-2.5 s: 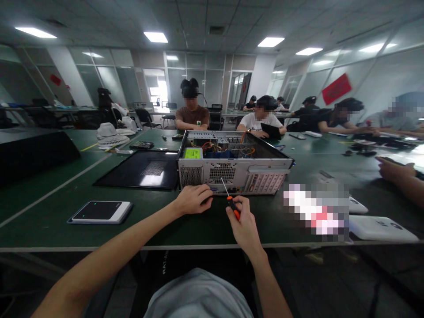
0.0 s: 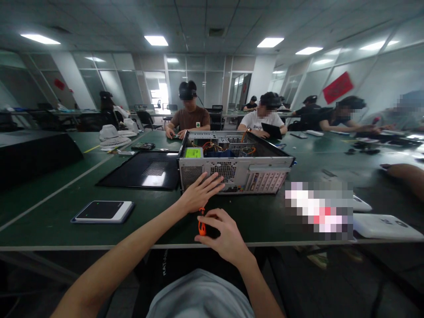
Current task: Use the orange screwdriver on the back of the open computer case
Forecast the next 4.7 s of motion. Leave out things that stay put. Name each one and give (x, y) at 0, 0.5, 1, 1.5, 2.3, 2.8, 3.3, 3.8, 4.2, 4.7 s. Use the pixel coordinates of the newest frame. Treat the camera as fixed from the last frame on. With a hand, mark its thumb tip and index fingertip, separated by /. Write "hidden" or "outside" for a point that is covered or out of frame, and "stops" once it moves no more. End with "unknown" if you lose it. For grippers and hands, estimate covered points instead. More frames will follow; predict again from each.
orange and black screwdriver: (202, 221) (203, 219) (205, 218) (206, 218) (206, 216) (207, 219) (204, 218) (209, 219) (206, 217) (208, 212)
right hand: (195, 239)/(197, 220) (203, 234)/(197, 216) (199, 231)/(202, 217) (204, 230)/(198, 221) (206, 228)/(201, 215) (200, 232)/(202, 220) (202, 230)/(197, 222) (204, 227)/(200, 224) (200, 231)/(201, 216) (211, 220)/(203, 206)

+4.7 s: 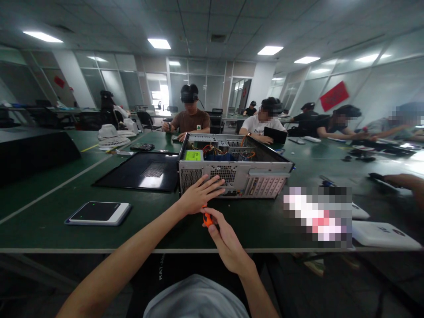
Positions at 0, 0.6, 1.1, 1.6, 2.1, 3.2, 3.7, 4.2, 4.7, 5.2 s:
orange and black screwdriver: (207, 216) (209, 217) (239, 206) (242, 206) (243, 206) (258, 221) (248, 220) (243, 214) (241, 216) (241, 217)
left hand: (209, 202)/(224, 190) (208, 201)/(225, 188) (208, 204)/(217, 188) (201, 204)/(196, 205) (206, 209)/(211, 203) (222, 209)/(225, 200) (221, 209)/(221, 203) (219, 208)/(219, 204) stops
right hand: (209, 224)/(202, 210) (214, 221)/(202, 219) (261, 207)/(249, 205) (261, 210)/(256, 206) (263, 209)/(257, 206) (248, 203)/(249, 214) (261, 205)/(238, 201) (245, 197)/(233, 195) (242, 199)/(229, 199) (240, 200)/(230, 199)

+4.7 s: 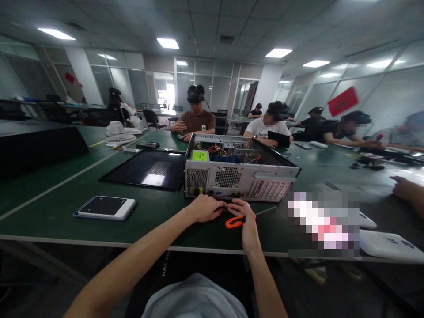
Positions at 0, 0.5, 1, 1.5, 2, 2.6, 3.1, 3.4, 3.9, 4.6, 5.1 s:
orange and black screwdriver: (245, 218) (245, 220) (253, 214) (243, 211) (230, 207) (231, 209) (231, 210) (230, 210) (230, 210) (234, 209) (212, 213)
left hand: (222, 209)/(224, 206) (224, 211)/(223, 208) (223, 206)/(222, 206) (227, 192)/(225, 192) (221, 184)/(219, 180) (221, 185)/(219, 181) (221, 186)/(220, 181) (220, 187)/(220, 181) (220, 187)/(220, 181) (201, 198)/(205, 198) (197, 190)/(201, 187)
right hand: (247, 201)/(233, 201) (245, 202)/(234, 201) (236, 207)/(236, 212) (231, 216)/(238, 202) (232, 208)/(226, 202) (233, 209)/(224, 206) (232, 209)/(224, 207) (232, 209)/(223, 208) (232, 209)/(228, 206) (244, 209)/(252, 203) (220, 232)/(219, 220)

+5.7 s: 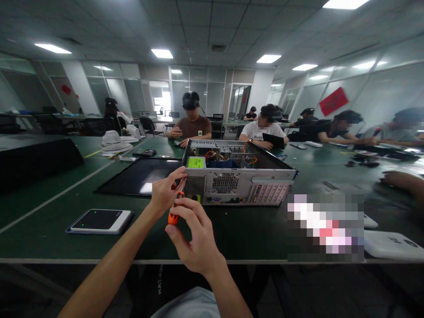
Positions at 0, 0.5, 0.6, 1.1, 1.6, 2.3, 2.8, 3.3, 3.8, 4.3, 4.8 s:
left hand: (185, 179)/(184, 167) (184, 178)/(181, 164) (183, 178)/(181, 164) (183, 178)/(181, 165) (184, 177)/(181, 166) (183, 150)/(187, 145) (212, 165)/(204, 158) (210, 162)/(204, 157) (203, 158)/(205, 147) (198, 159)/(204, 159) (200, 159)/(203, 159)
right hand: (169, 227)/(168, 213) (171, 224)/(172, 210) (174, 224)/(174, 209) (174, 223)/(170, 207) (176, 221)/(176, 206) (162, 218)/(163, 204) (168, 218)/(166, 201) (174, 215)/(170, 199) (176, 216)/(173, 200) (175, 216)/(176, 199) (173, 218)/(174, 199)

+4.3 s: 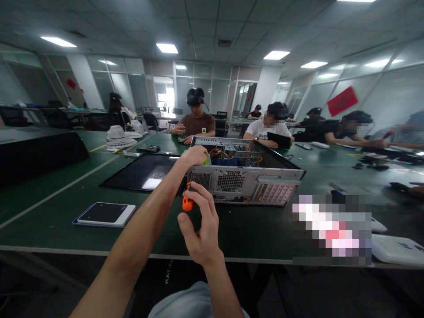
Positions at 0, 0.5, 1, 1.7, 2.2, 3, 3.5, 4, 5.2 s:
orange and black screwdriver: (188, 196) (187, 198) (184, 200) (186, 200) (188, 197) (203, 199) (204, 208) (229, 213) (233, 219)
left hand: (203, 156)/(208, 157) (205, 156)/(207, 156) (206, 156)/(209, 157) (207, 156)/(208, 156) (207, 156)/(208, 157) (209, 157)/(208, 156) (210, 159)/(207, 156) (211, 158)/(205, 156) (208, 146)/(209, 146)
right hand: (182, 212)/(183, 195) (180, 214)/(180, 196) (173, 214)/(180, 201) (171, 212)/(186, 206) (182, 210)/(190, 195) (196, 204)/(206, 202) (211, 213)/(206, 213) (232, 223)/(226, 214) (230, 214)/(228, 221)

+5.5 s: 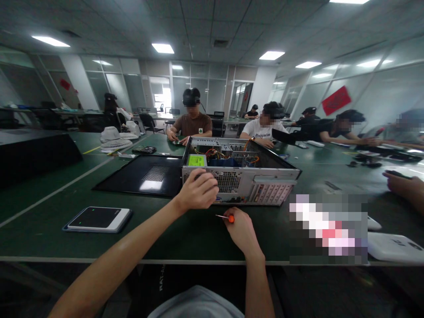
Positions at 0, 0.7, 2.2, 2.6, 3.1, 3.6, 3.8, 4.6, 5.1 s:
orange and black screwdriver: (229, 218) (240, 215) (238, 213) (230, 208) (232, 197) (242, 200) (247, 202) (246, 202) (238, 206)
left hand: (213, 190)/(215, 192) (222, 210)/(223, 210) (222, 210)/(226, 207) (212, 196)/(216, 191) (207, 190)/(210, 184) (208, 190)/(208, 185) (209, 191)/(209, 185) (210, 196)/(213, 190) (203, 196)/(212, 189)
right hand: (228, 217)/(224, 220) (226, 207)/(237, 219) (224, 210)/(235, 217) (229, 215)/(234, 211) (230, 203)/(233, 199) (243, 203)/(262, 201) (249, 203)/(266, 202) (248, 199)/(263, 199) (257, 211)/(255, 202)

